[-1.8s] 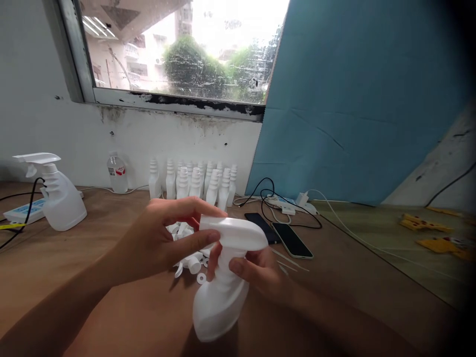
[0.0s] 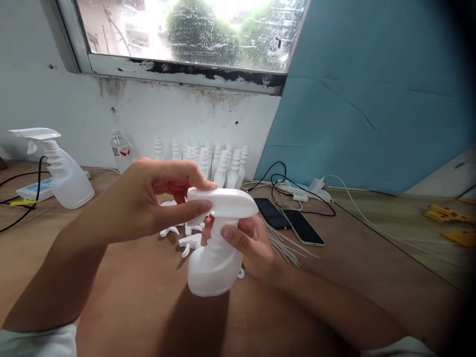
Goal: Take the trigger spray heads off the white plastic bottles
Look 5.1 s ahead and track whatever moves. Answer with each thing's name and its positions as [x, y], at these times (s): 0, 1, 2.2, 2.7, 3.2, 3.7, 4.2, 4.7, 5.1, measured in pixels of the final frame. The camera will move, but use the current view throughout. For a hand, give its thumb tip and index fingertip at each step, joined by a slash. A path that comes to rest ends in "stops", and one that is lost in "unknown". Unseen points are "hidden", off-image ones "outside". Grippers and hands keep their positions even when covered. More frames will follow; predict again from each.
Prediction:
white bottle with spray head: [216, 251] [226, 262] [83, 177] [79, 177] [81, 178] stops
white trigger spray head: [190, 243] [190, 243] [190, 243] [190, 243] [190, 243] [190, 243] [190, 243] [200, 246] [205, 262]
white ring washer: hidden hidden [240, 275] [240, 275] [240, 275] [240, 275] [238, 270] [228, 250] [212, 257]
left hand: [208, 208]/[213, 197] [184, 256]/[203, 231] [93, 187]/[81, 184] [90, 186]/[71, 183] [89, 177]/[68, 177] [129, 194]/[125, 194] [170, 217]/[172, 217] [195, 249]/[206, 240] [200, 271]/[212, 257]
right hand: [224, 228]/[211, 224] [228, 229]/[218, 234] [363, 149]/[404, 117] unknown

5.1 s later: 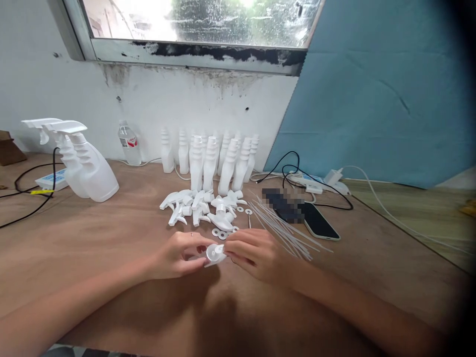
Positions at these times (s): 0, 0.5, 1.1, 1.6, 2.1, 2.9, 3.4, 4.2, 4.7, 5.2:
white trigger spray head: [214, 255] [212, 269] [216, 272] [215, 275] [220, 274] [214, 272] [216, 269] [218, 266] [216, 272] [212, 280]
white ring washer: [220, 249] [218, 263] hidden hidden hidden hidden hidden hidden hidden hidden
thin plastic dip tube: hidden hidden hidden hidden hidden [266, 193] [244, 213] [226, 233] [223, 243] [223, 248]
left hand: [207, 262]/[220, 248] [208, 274]/[216, 262] [207, 273]/[220, 270] [205, 274]/[215, 278] [206, 276]/[216, 275] [209, 277]/[220, 258] [211, 276]/[223, 262] [213, 274]/[221, 263] [214, 274]/[220, 268] [215, 277]/[218, 270]
right hand: [229, 255]/[225, 256] [229, 273]/[224, 272] [221, 275]/[222, 267] [224, 271]/[226, 274] [248, 232]/[244, 232] [254, 212]/[256, 219] [233, 228]/[229, 237] [219, 248]/[220, 249] [218, 256]/[219, 261] [219, 255]/[222, 265]

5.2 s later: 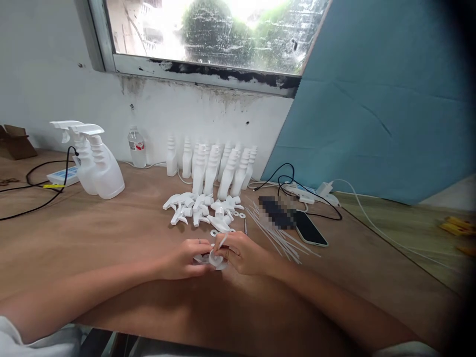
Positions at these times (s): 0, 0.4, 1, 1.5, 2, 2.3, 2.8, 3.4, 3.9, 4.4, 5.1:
white trigger spray head: [214, 261] [214, 255] [229, 224] [395, 135] [430, 126] [386, 130] [279, 186] [260, 191] [261, 195] [256, 197] [262, 193]
thin plastic dip tube: [222, 243] [215, 233] [226, 160] [286, 156] [297, 158] [299, 171] hidden hidden hidden hidden hidden
white plastic bottle: [199, 170] [199, 170] [199, 170] [199, 170] [209, 166] [223, 200] [247, 243] [244, 244] [240, 245] stops
left hand: [213, 268]/[216, 263] [214, 261]/[211, 258] [211, 193]/[217, 219] [205, 159]/[198, 150] [214, 167]/[226, 152] [234, 194]/[251, 182] [254, 239]/[266, 217] [240, 194]/[251, 183] [242, 194]/[257, 186] [239, 196]/[255, 187] [240, 193]/[258, 184]
right hand: [218, 249]/[220, 258] [216, 242]/[218, 244] [240, 227]/[229, 222] [355, 161]/[374, 140] [413, 142]/[394, 134] [369, 151]/[364, 143] [268, 211]/[264, 185] [268, 220]/[236, 219] [248, 227]/[237, 228] [254, 216]/[234, 224] [250, 217]/[237, 220]

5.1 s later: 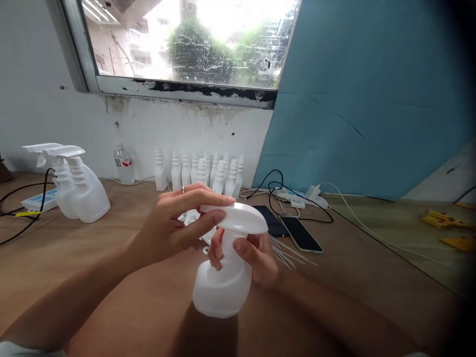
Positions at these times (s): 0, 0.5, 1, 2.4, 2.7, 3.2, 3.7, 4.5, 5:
white trigger spray head: [237, 219] [239, 213] [242, 206] [92, 156] [83, 155] stops
white plastic bottle: [223, 279] [224, 284] [231, 280] [109, 196] [102, 195] [105, 193] [104, 198] stops
white trigger spray head: hidden hidden hidden hidden hidden [177, 215] [177, 215] [172, 215] [202, 278]
white ring washer: [227, 275] [227, 275] [227, 275] [227, 275] [227, 275] [227, 275] [227, 275] [226, 277] [221, 247]
left hand: [220, 215]/[237, 205] [192, 177]/[206, 171] [226, 300]/[226, 275] [119, 201]/[102, 202] [110, 202]/[93, 199] [116, 197]/[99, 193] [135, 175]/[115, 148] [175, 219]/[183, 212] [206, 285]/[213, 260]
right hand: [233, 241]/[221, 243] [234, 239]/[218, 238] [239, 235]/[214, 224] [300, 187]/[295, 192] [298, 184]/[292, 190] [286, 187]/[281, 193] [266, 201]/[266, 209] [232, 281]/[230, 280] [227, 248]/[228, 252]

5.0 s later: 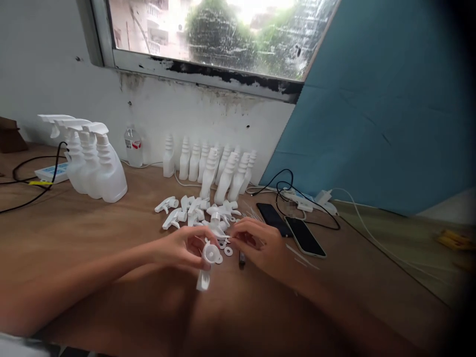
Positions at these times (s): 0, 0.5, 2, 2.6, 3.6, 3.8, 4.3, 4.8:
white trigger spray head: [207, 265] [208, 284] [209, 291] [208, 290] [213, 283] [213, 280] stops
white ring washer: [227, 238] [214, 267] hidden hidden hidden hidden hidden hidden
thin plastic dip tube: hidden hidden hidden hidden hidden hidden [265, 212] [250, 214]
left hand: [209, 272]/[217, 249] [211, 289]/[216, 265] [207, 285]/[208, 283] [206, 287]/[208, 283] [209, 289]/[221, 262] [209, 287]/[220, 264] [214, 283]/[219, 269] [213, 283]/[220, 268]
right hand: [232, 240]/[233, 243] [227, 277]/[222, 282] [220, 279]/[211, 281] [222, 282]/[209, 278] unknown

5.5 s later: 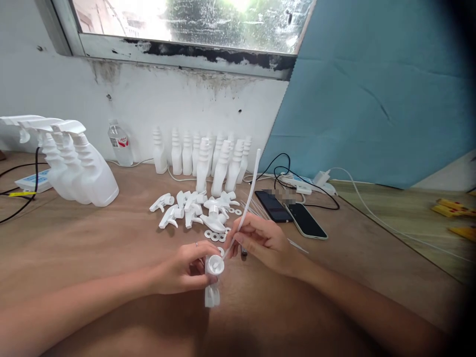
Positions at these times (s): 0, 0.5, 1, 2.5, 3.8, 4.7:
white trigger spray head: [213, 278] [213, 277] [214, 278] hidden [452, 76] [294, 142]
thin plastic dip tube: [248, 202] [241, 204] [249, 220] [350, 151] [332, 195] [272, 214]
white plastic bottle: [202, 166] [202, 166] [202, 166] [203, 166] [244, 263] [236, 279]
left hand: [216, 280]/[221, 265] [216, 279]/[221, 268] [217, 279]/[225, 272] [209, 154]/[202, 145] [245, 270]/[266, 252] [243, 282]/[259, 261]
right hand: [236, 237]/[234, 240] [223, 256]/[222, 256] [224, 255]/[225, 264] unknown

